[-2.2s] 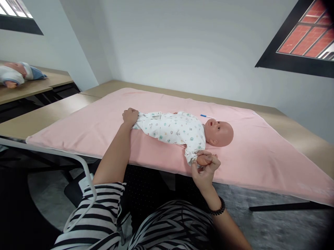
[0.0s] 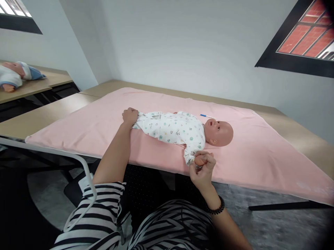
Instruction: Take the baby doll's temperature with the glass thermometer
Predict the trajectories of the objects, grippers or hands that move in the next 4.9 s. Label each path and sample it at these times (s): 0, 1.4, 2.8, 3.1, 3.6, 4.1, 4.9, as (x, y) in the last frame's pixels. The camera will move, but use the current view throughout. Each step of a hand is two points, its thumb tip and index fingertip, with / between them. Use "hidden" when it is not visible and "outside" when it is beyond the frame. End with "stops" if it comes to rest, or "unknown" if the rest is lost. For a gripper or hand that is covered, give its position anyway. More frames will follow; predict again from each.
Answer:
glass thermometer with blue cap: (207, 116) (207, 116) (207, 116) (207, 116) (207, 116) (207, 116) (207, 89)
left hand: (136, 112)/(136, 112) (136, 112)/(136, 112) (136, 112)/(136, 112) (136, 111)/(136, 112) (151, 90)/(153, 89) (190, 78)/(191, 79) (187, 81)/(189, 77)
right hand: (194, 163)/(200, 160) (193, 164)/(200, 162) (180, 148)/(179, 133) (163, 145)/(153, 135) (173, 151)/(165, 148) (202, 115)/(197, 102) (215, 95)/(213, 96)

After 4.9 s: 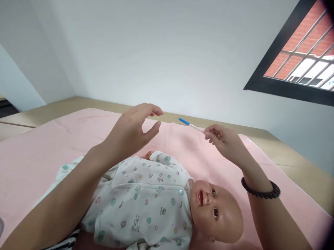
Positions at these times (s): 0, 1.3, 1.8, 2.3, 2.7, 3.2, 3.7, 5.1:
glass thermometer with blue cap: (194, 127) hidden hidden (234, 21) (216, 191) (192, 150) hidden (145, 190)

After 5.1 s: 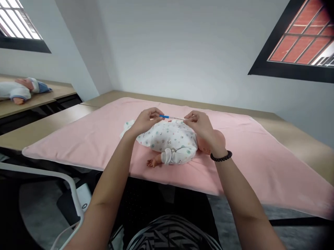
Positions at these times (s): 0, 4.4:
glass thermometer with blue cap: (174, 118) (174, 131)
left hand: (165, 118)/(164, 116) (150, 147)/(144, 139)

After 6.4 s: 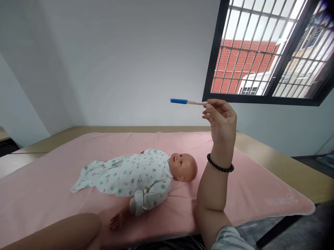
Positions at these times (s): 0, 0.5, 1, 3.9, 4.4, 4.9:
glass thermometer with blue cap: (192, 103) (186, 107) (166, 108) (214, 104) (163, 123) (168, 123)
right hand: (206, 106)/(209, 102) (203, 106)/(205, 102) (184, 112)/(188, 107) (196, 113)/(196, 113) (178, 118)/(183, 120) (178, 119)/(183, 122)

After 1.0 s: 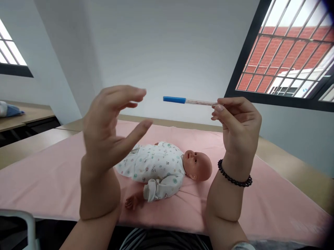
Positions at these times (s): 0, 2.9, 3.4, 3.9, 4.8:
glass thermometer with blue cap: (193, 101) (255, 100) (184, 117) (190, 118) (248, 96)
right hand: (215, 107)/(220, 102) (227, 110)/(225, 110) (202, 114)/(207, 116) (204, 115)/(208, 118) (216, 105)/(217, 113)

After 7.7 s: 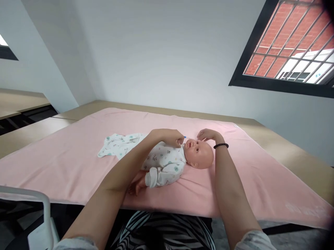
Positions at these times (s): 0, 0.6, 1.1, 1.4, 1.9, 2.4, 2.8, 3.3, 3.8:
left hand: (178, 147)/(179, 146) (175, 147)/(179, 147) (175, 149)/(179, 147) (175, 146)/(178, 145) (173, 146)/(178, 145) (172, 146)/(176, 147) (164, 146)/(169, 143) (163, 145)/(163, 143) (164, 146)/(163, 144)
right hand: (198, 141)/(199, 138) (188, 144)/(187, 141) (187, 150)/(184, 151) (187, 149)/(182, 149) (183, 151)/(185, 151) (181, 151)/(182, 149) (180, 149)/(187, 148) (182, 148)/(178, 145) (185, 146)/(176, 142)

